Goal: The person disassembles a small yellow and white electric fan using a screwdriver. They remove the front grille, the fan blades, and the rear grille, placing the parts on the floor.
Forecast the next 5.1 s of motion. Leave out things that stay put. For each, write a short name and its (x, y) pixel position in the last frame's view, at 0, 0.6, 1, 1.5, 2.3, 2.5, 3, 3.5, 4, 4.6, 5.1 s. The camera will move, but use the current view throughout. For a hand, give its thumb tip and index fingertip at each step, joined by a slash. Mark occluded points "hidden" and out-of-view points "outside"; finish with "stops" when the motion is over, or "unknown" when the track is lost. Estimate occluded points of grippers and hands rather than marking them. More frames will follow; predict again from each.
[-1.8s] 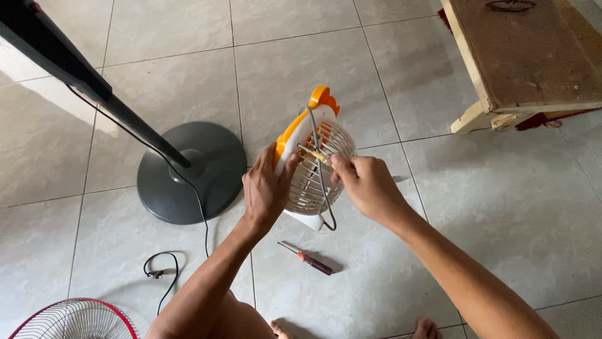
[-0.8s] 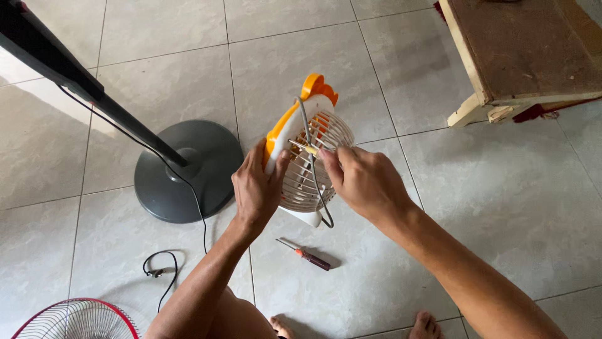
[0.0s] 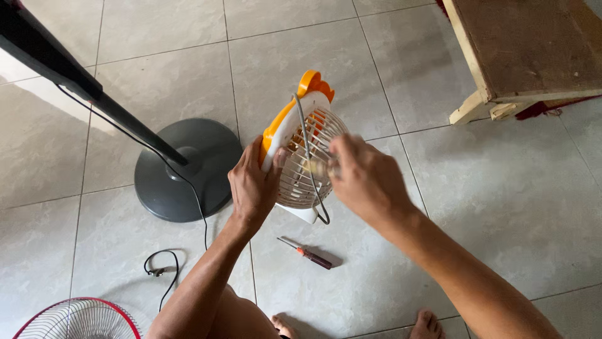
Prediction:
white fan body with blades and rear grille: (304, 158) (328, 156) (292, 137) (366, 161) (405, 176) (394, 175) (375, 170) (362, 172) (359, 172) (365, 181) (374, 183)
yellow-orange front fan grille: (289, 108) (292, 106) (251, 66) (316, 84) (350, 174) (351, 181) (352, 181) (353, 182) (354, 183) (352, 190) (352, 191)
yellow-handled screwdriver: (318, 167) (395, 109) (436, 160) (424, 104) (393, 210) (397, 233) stops
left hand: (285, 150)/(265, 137) (279, 150)/(260, 136) (222, 144)/(216, 134) (228, 162)/(238, 147) (348, 209)/(350, 189) (352, 218)/(356, 201) (343, 219)/(305, 200) (340, 219)/(320, 199) (343, 221)/(323, 201) (333, 163)/(314, 160) (333, 163)/(314, 161)
right hand: (333, 158)/(338, 155) (376, 109)/(369, 125) (411, 153)/(411, 161) (407, 113)/(404, 98) (390, 208)/(397, 205) (372, 211)/(384, 195) (349, 225)/(351, 205) (345, 224)/(350, 209) (349, 228)/(351, 210) (386, 175)/(394, 177) (386, 171)/(396, 176)

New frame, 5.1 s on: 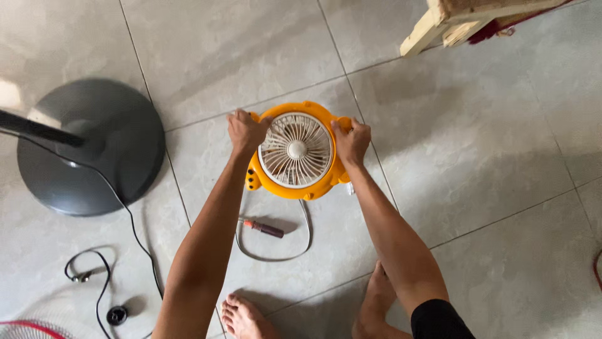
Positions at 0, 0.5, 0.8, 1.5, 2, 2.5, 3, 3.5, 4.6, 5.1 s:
white fan body with blades and rear grille: (296, 155) (304, 165) (309, 163) (314, 177) (318, 183) (327, 186) (346, 215) (346, 215) (327, 172) (323, 169)
yellow-orange front fan grille: (296, 151) (297, 159) (299, 153) (299, 162) (299, 163) (300, 160) (305, 157) (339, 130) (388, 141) (386, 140)
left hand: (271, 119)/(248, 119) (260, 133)/(243, 128) (260, 136)/(247, 131) (258, 162)/(250, 160) (259, 169)/(248, 157) (263, 171)/(252, 156) (266, 168)/(255, 155) (269, 158)/(268, 154) (298, 208)/(284, 202) (289, 203)/(278, 195)
right hand: (332, 123)/(343, 127) (345, 144)/(346, 148) (349, 139)/(350, 144) (346, 150)/(349, 145) (347, 149)/(351, 152) (349, 148)/(351, 152) (359, 153)/(357, 143) (397, 134)/(392, 128) (424, 171)/(420, 170) (414, 168)/(410, 172)

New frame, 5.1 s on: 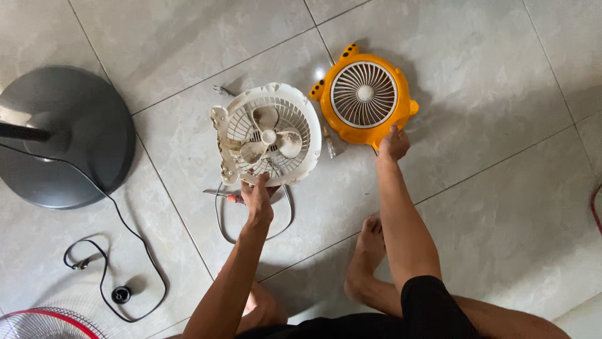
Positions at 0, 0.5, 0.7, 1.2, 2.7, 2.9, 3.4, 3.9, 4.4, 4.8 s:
white fan body with blades and rear grille: (268, 137) (212, 99) (133, 87) (7, 206) hidden hidden hidden outside (86, 150) (70, 149)
yellow-orange front fan grille: (365, 96) (359, 124) stops
left hand: (265, 174)/(255, 167) (256, 148)/(238, 131) (256, 147)/(236, 126) (218, 136)/(234, 130) (154, 129)/(192, 90) (133, 145)/(177, 89) (85, 185)/(127, 80) (141, 207)/(110, 94) (208, 223)/(147, 146) (204, 221)/(140, 139)
right hand: (396, 123)/(393, 128) (312, 95)/(316, 79) (314, 58)/(311, 46) (284, 17)/outside (159, 110)/(183, 96) (167, 135)/(177, 116) (193, 142)/(200, 122) (244, 102)/(245, 87) (258, 78)/(256, 64) (255, 63)/(255, 51)

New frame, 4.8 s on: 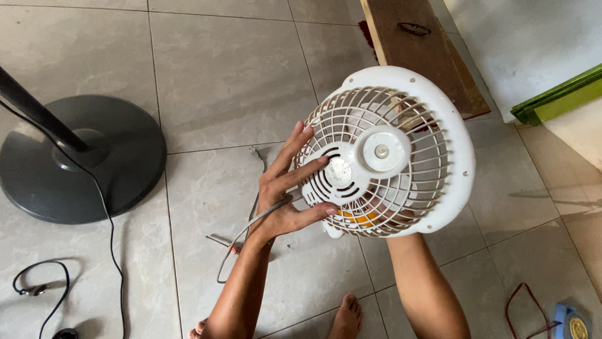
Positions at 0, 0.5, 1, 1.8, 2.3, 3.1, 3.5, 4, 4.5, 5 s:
white fan body with blades and rear grille: (384, 153) (317, 146) (300, 159) (303, 169) (287, 203) (290, 215) (293, 216) (295, 214) (307, 202) (355, 179)
left hand: (337, 217)/(328, 163) (286, 163)/(307, 147) (278, 168)/(298, 159) (283, 192)/(282, 181) (288, 223)/(281, 191) (286, 232)/(282, 209) (282, 232)/(282, 212) (278, 223)/(280, 216) (254, 186)/(253, 185) (311, 188)/(305, 159)
right hand: (375, 147)/(365, 141) (334, 151)/(335, 146) (307, 173)/(314, 159) (297, 177)/(305, 162) (287, 211)/(288, 198) (286, 218)/(294, 207) (289, 216)/(292, 207) (293, 218)/(294, 211) (306, 203)/(308, 197) (343, 180)/(341, 174)

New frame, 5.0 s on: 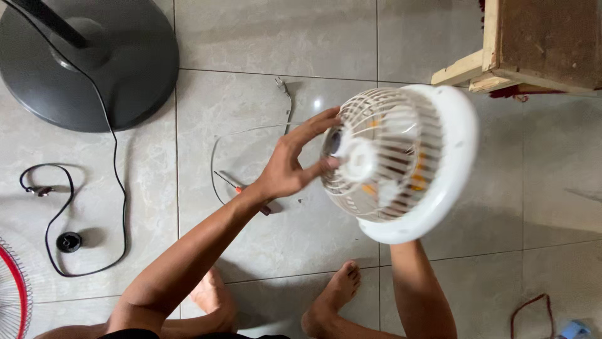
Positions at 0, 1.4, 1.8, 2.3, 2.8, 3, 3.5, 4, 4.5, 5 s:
white fan body with blades and rear grille: (397, 160) (413, 182) (416, 175) (429, 168) (381, 145) (377, 151) (339, 157) (317, 175) (319, 175) (319, 179)
left hand: (334, 164)/(336, 120) (368, 204)/(378, 191) (357, 166)/(361, 155) (345, 190)/(341, 151) (308, 131)/(319, 140) (297, 126)/(311, 126) (314, 194)/(319, 174) (299, 187)/(305, 166) (307, 190)/(308, 168) (295, 196)/(308, 176)
right hand: (380, 154)/(380, 144) (411, 172)/(414, 159) (411, 165)/(416, 151) (410, 153)/(418, 139) (370, 161)/(389, 139) (367, 171)/(388, 148) (332, 161)/(344, 150) (321, 184)/(319, 181) (308, 182)/(318, 170) (310, 180)/(319, 171)

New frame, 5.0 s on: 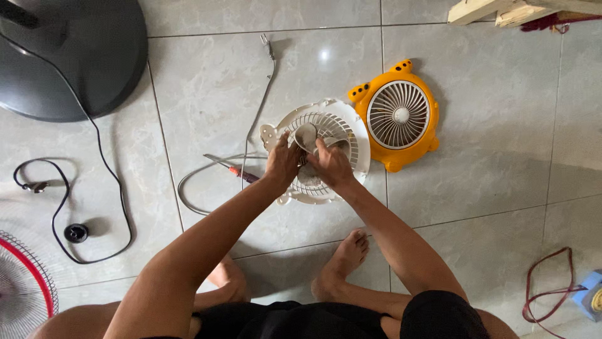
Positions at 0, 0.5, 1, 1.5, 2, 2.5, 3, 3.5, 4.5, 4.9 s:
white fan body with blades and rear grille: (318, 151) (324, 154) (325, 160) (325, 157) (311, 131) (313, 137) (316, 136) (318, 135) (323, 139) (325, 136)
left hand: (293, 170)/(306, 148) (299, 172)/(311, 155) (306, 174)/(311, 155) (311, 170)/(309, 157) (295, 141)/(289, 135) (292, 137)/(295, 131) (300, 165)/(304, 129) (302, 162)/(297, 148) (315, 152)/(311, 124) (313, 151)/(308, 130)
right hand: (308, 153)/(318, 141) (319, 157)/(312, 154) (319, 168)/(320, 159) (327, 160)/(317, 161) (313, 138)/(307, 133) (316, 161)/(309, 135) (311, 155)/(312, 131) (320, 139)/(314, 126) (317, 148)/(319, 133) (314, 147)/(323, 131)

